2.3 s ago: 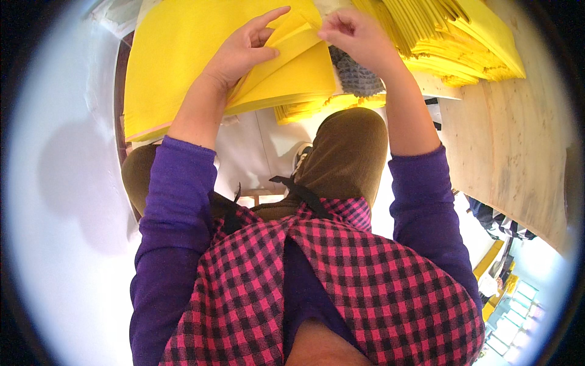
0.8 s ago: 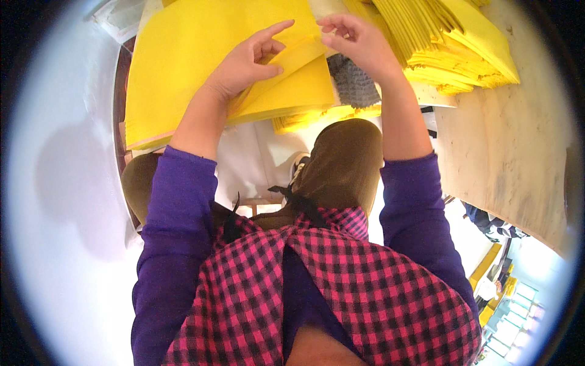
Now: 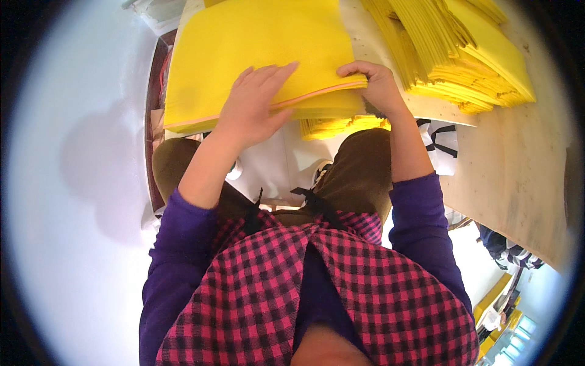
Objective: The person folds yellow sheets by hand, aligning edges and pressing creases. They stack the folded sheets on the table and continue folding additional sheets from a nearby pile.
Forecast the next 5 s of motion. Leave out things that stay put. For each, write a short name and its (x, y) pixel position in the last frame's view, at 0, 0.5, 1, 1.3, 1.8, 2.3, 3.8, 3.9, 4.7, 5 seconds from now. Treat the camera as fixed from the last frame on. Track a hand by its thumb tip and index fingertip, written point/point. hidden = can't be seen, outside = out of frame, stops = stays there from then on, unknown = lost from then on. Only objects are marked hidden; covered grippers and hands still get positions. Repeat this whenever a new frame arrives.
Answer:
bunch of yellow sheets: (261, 50) (260, 48) (257, 52) (253, 56) (245, 49) (247, 50) (260, 57) (259, 57) (258, 50) (254, 51)
left hand: (287, 107)/(295, 63) (261, 102)/(268, 70) (185, 104)/(196, 85) (181, 111)/(191, 93) (173, 98)/(176, 87) (167, 102)/(165, 93) (174, 90)/(168, 80) (174, 90)/(167, 80) (179, 86)/(171, 71) (179, 87)/(172, 71)
right hand: (347, 87)/(341, 75) (343, 72)/(344, 69) (349, 81)/(344, 72) (353, 84)/(347, 76) (358, 73)/(354, 66) (368, 71)/(368, 64) (346, 61)/(361, 44) (346, 62)/(361, 44) (351, 63)/(360, 47) (346, 56)/(354, 40)

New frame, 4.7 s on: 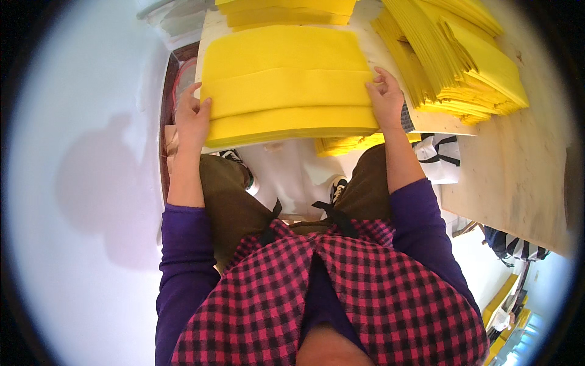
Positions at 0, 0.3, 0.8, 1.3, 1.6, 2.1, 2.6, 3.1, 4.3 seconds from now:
left hand: (207, 102)/(199, 86) (207, 102)/(201, 86) (209, 102)/(203, 86) (206, 100)/(200, 87) (291, 94)/(288, 70) (245, 94)/(222, 78) (243, 96)/(219, 78) unknown
right hand: (368, 85)/(375, 70) (368, 80)/(374, 66) (249, 109)/(261, 79) unknown

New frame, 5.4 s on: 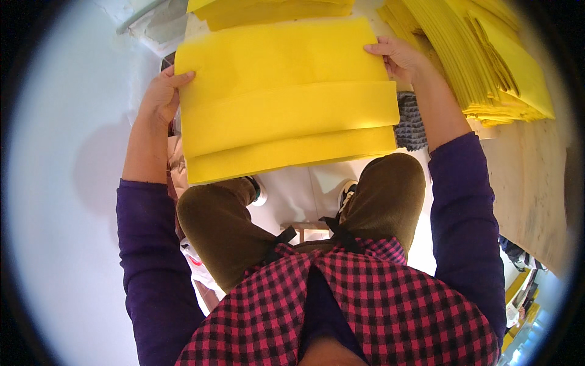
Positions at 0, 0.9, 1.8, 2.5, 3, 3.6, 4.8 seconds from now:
bunch of yellow sheets: (285, 81) (277, 80) (281, 93) (287, 88) (287, 95) (286, 97) (293, 98)
left hand: (191, 71)/(196, 63) (188, 73)/(192, 69) (183, 95)/(184, 90) (182, 94)/(187, 84) (187, 107)/(190, 97) (175, 77)/(187, 63) (274, 97)/(271, 73)
right hand: (365, 45)/(361, 46) (349, 42)/(349, 41) (364, 57)/(361, 52) (369, 53)/(368, 52) (374, 66)/(374, 65) (369, 71)/(373, 69) (412, 61)/(388, 51)

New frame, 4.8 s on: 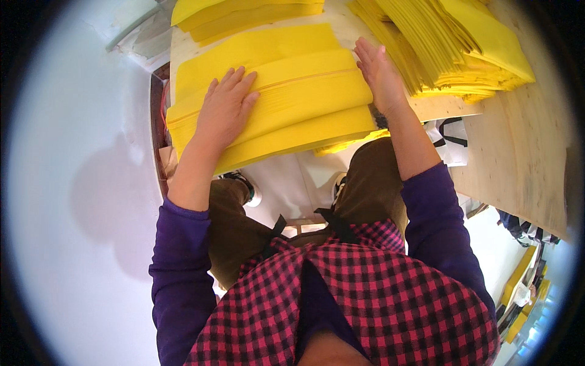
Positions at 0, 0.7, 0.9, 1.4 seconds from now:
left hand: (254, 94)/(250, 74) (263, 100)/(256, 76) (263, 100)/(256, 76) (254, 103)/(230, 79)
right hand: (379, 45)/(358, 41) (330, 47)/(328, 29) (253, 85)/(263, 54) (281, 90)/(303, 57)

